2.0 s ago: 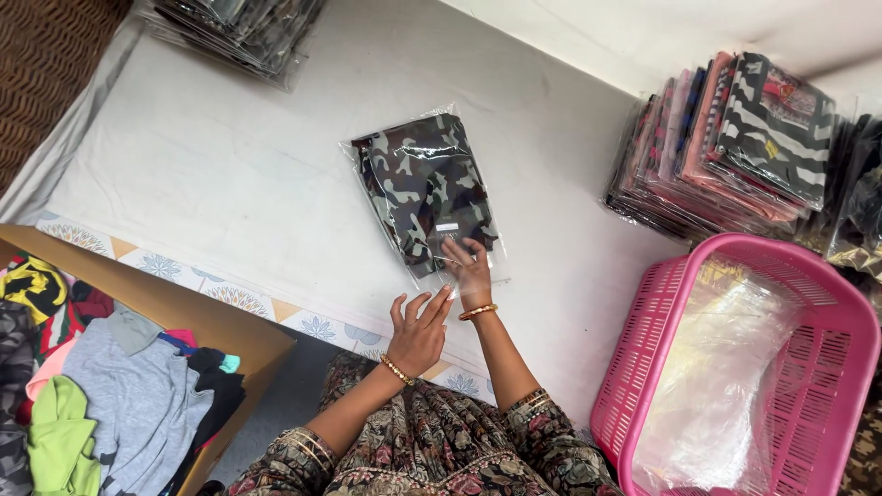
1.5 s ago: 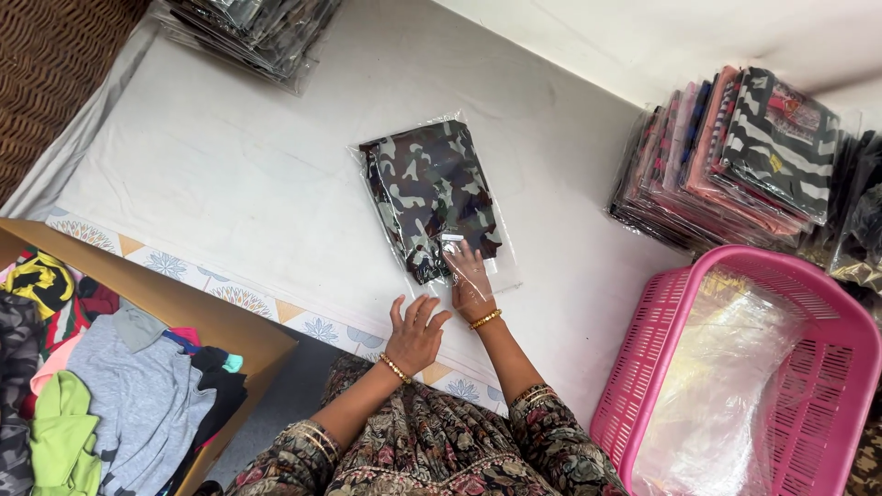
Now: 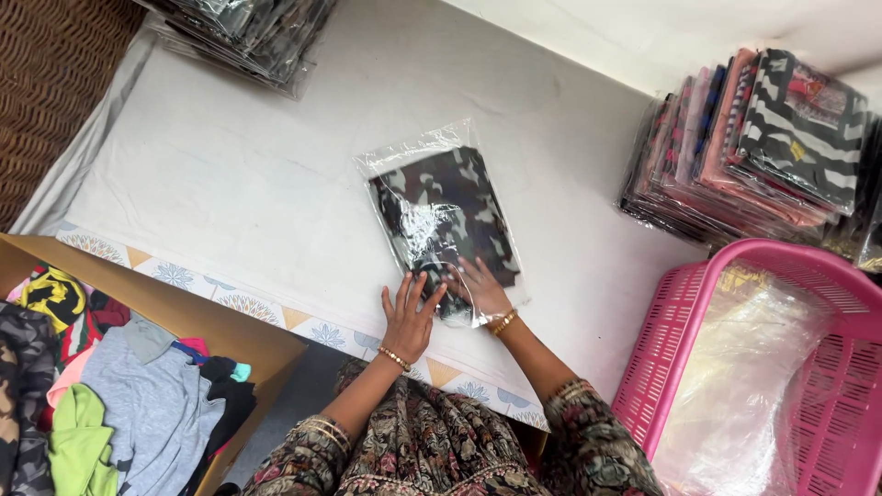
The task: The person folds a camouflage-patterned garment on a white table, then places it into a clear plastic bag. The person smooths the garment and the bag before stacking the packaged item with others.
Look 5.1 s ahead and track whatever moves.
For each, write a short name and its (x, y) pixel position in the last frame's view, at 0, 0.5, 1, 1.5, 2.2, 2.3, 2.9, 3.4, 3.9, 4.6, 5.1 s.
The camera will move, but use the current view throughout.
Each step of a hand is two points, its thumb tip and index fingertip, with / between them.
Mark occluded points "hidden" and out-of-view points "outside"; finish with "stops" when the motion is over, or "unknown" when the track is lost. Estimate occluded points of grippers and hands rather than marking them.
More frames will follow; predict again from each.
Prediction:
camouflage garment in clear plastic bag: (441, 223) (436, 205) (444, 209) (434, 199) (433, 197) (433, 199) (443, 207) (445, 212) (450, 223) (451, 212) (448, 222)
left hand: (425, 313)/(442, 284) (420, 322)/(444, 292) (420, 297)/(438, 269) (436, 199)/(424, 162) (430, 171)/(416, 134) (433, 187)/(415, 142) (432, 294)/(429, 295) (405, 281)/(403, 285) (421, 317)/(417, 309) (406, 285)/(406, 285) (411, 314)/(412, 298)
right hand: (460, 291)/(443, 276) (452, 262)/(429, 246) (502, 337)/(480, 329) (444, 200)/(449, 167) (438, 175)/(443, 140) (448, 180)/(453, 145) (513, 260)/(519, 263) (520, 260)/(526, 267) (515, 286)/(517, 292) (527, 262)/(527, 270) (516, 280)/(518, 285)

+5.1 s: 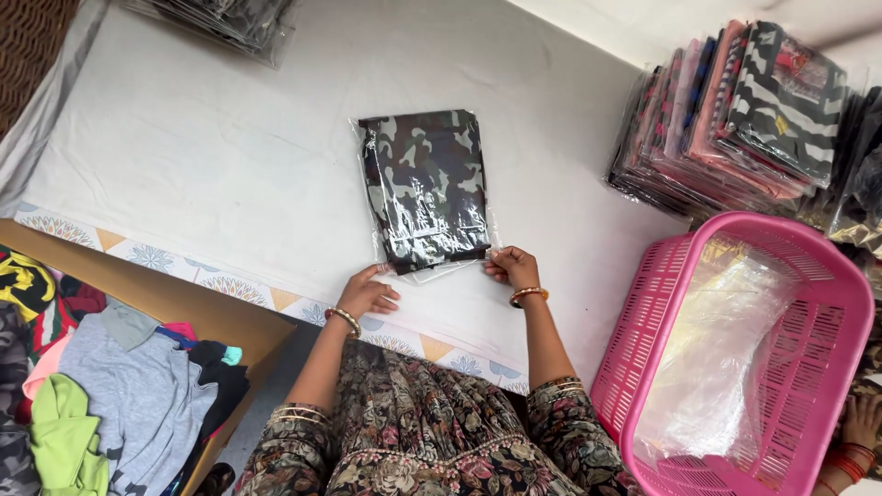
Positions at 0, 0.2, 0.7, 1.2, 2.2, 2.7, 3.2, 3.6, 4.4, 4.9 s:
left hand: (390, 285)/(390, 269) (401, 268)/(401, 271) (394, 270)/(387, 264) (380, 242)/(367, 249) (384, 257)/(350, 244) (394, 249)/(361, 233) (428, 230)/(425, 197) (427, 216)/(422, 184) (417, 153)/(409, 118) (358, 260)/(348, 259)
right hand: (494, 249)/(496, 255) (489, 248)/(486, 255) (489, 252)/(493, 251) (482, 237)/(495, 245) (480, 241)/(485, 237) (472, 239)/(477, 244) (431, 230)/(437, 196) (431, 215)/(436, 180) (423, 154)/(430, 120) (512, 259)/(512, 259)

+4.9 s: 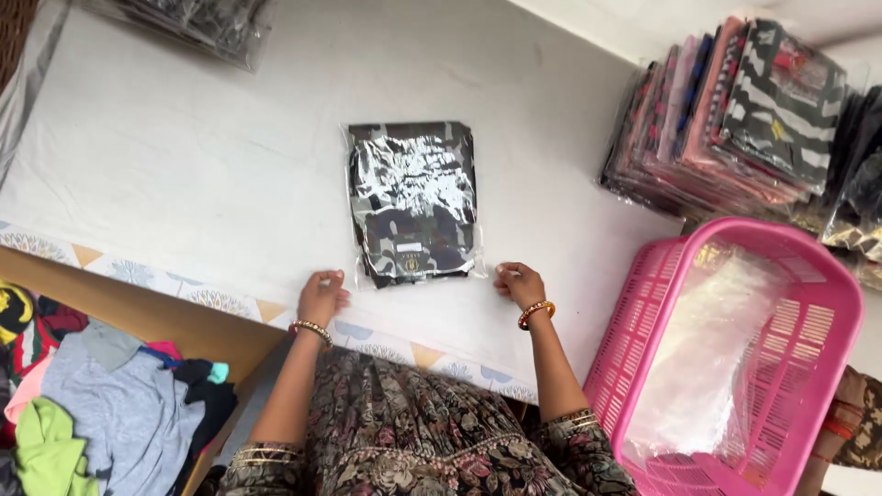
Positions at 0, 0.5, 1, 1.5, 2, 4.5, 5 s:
camouflage garment in clear plastic bag: (413, 204) (420, 224) (427, 227) (428, 215) outside outside outside
left hand: (344, 269)/(333, 268) (391, 284)/(370, 275) (392, 266)/(358, 254) (379, 200)/(365, 188) outside unknown
right hand: (502, 264)/(501, 262) (479, 291)/(491, 281) (459, 273)/(466, 263) (471, 240)/(481, 221) outside (332, 211)/(328, 172) (363, 239)/(357, 198)

